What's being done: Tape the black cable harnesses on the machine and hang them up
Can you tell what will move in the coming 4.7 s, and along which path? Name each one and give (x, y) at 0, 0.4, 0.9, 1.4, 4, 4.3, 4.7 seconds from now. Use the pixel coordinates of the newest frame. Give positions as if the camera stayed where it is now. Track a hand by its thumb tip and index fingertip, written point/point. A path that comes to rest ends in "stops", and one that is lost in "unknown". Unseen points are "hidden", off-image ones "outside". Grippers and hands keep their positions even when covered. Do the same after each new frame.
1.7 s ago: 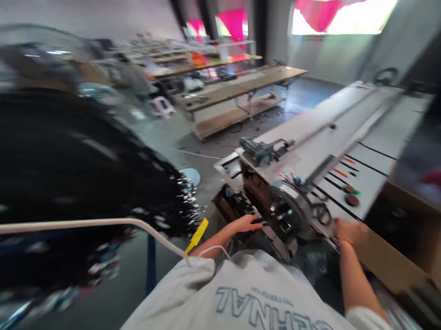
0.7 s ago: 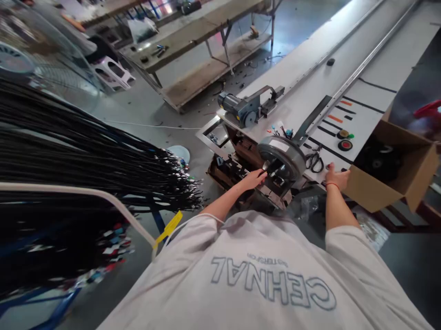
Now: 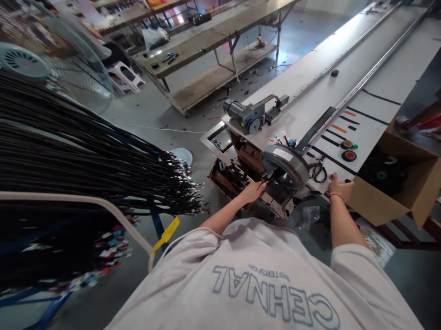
black cable harness: (271, 177) (263, 185) (262, 190) (266, 185) (265, 183) (266, 186) (256, 194)
left hand: (266, 183)/(263, 191) (263, 189)/(261, 193) (252, 197)/(251, 204) (261, 191)/(258, 201) (264, 195)/(262, 199) (267, 196)/(264, 199) (246, 211)/(242, 208)

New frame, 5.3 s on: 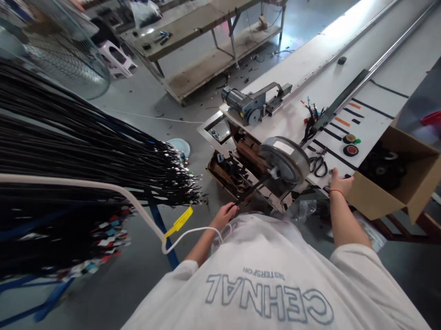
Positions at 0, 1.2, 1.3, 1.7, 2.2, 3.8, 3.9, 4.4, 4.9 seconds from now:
black cable harness: (252, 189) (250, 182) (250, 181) (255, 188) hidden (264, 181) (263, 181) (311, 138) (317, 134)
right hand: (332, 170)/(347, 176) (335, 170)/(349, 177) (336, 170)/(349, 177) (334, 170)/(347, 176) (333, 171)/(347, 176) (334, 171)/(348, 177) (333, 171)/(348, 177) (312, 145)/(313, 144) unknown

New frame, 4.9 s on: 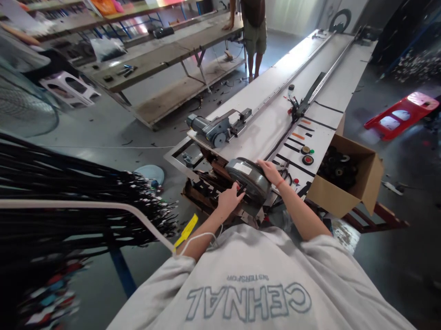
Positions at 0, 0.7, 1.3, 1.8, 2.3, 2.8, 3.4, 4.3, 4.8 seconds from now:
black cable harness: (274, 149) (262, 151) (263, 152) (267, 150) (272, 151) (272, 151) (270, 150) (261, 149) (267, 151)
black-handled scissors: (283, 173) (249, 212) (280, 180) stops
left hand: (244, 193)/(239, 191) (230, 181)/(225, 174) (232, 188)/(236, 187) (239, 184)/(239, 188) (237, 209)/(235, 212) (226, 220)/(223, 224) (233, 195)/(234, 203) (227, 188)/(229, 196) (235, 197)/(237, 202)

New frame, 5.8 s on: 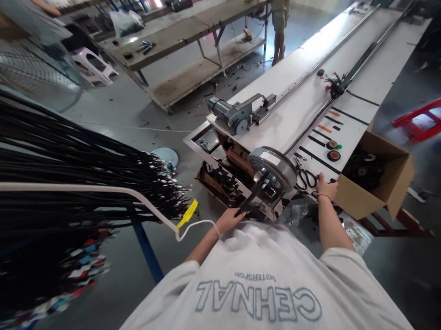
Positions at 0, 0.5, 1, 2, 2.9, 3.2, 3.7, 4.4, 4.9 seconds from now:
black cable harness: (295, 142) (294, 142) (295, 141) (299, 137) (302, 138) (301, 135) stops
left hand: (245, 213)/(241, 220) (245, 210)/(242, 214) (257, 196)/(255, 200) (247, 215)/(240, 218) (259, 192)/(253, 200) (258, 194)/(254, 199) (245, 213)/(242, 214) (239, 206)/(239, 213) (253, 195)/(254, 199)

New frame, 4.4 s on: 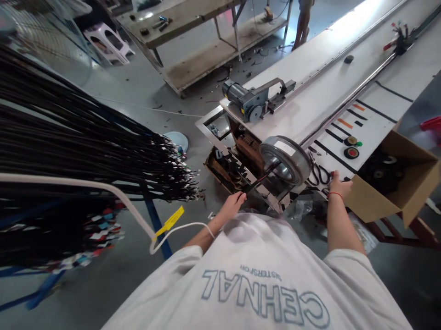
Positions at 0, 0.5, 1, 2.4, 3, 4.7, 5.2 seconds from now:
black cable harness: (318, 128) (320, 126) (320, 126) (321, 123) (319, 124) hidden (337, 124)
left hand: (246, 194)/(245, 201) (261, 185)/(261, 189) (257, 188)/(253, 190) (256, 190)/(257, 184) (253, 189)/(253, 186) unknown
right hand: (334, 172)/(344, 180) (334, 172)/(345, 180) (334, 172)/(345, 180) (335, 172)/(345, 180) (334, 171)/(344, 180) (320, 140)/(322, 141) (303, 145)/(295, 153)

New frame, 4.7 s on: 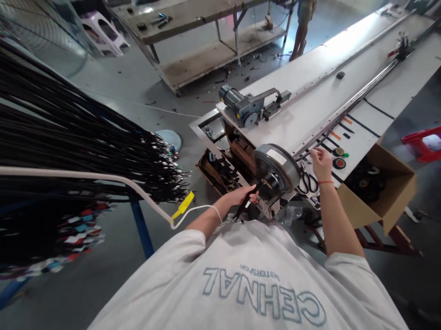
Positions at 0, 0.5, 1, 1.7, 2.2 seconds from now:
black cable harness: hidden (326, 137) (318, 149) (318, 138) (315, 139)
black-handled scissors: (307, 182) (307, 182) (307, 182) (306, 193) (260, 190)
right hand: (310, 151)/(313, 151) (294, 155)/(287, 162) (298, 171)/(294, 177) (307, 204)/(310, 204) (259, 181)/(253, 202)

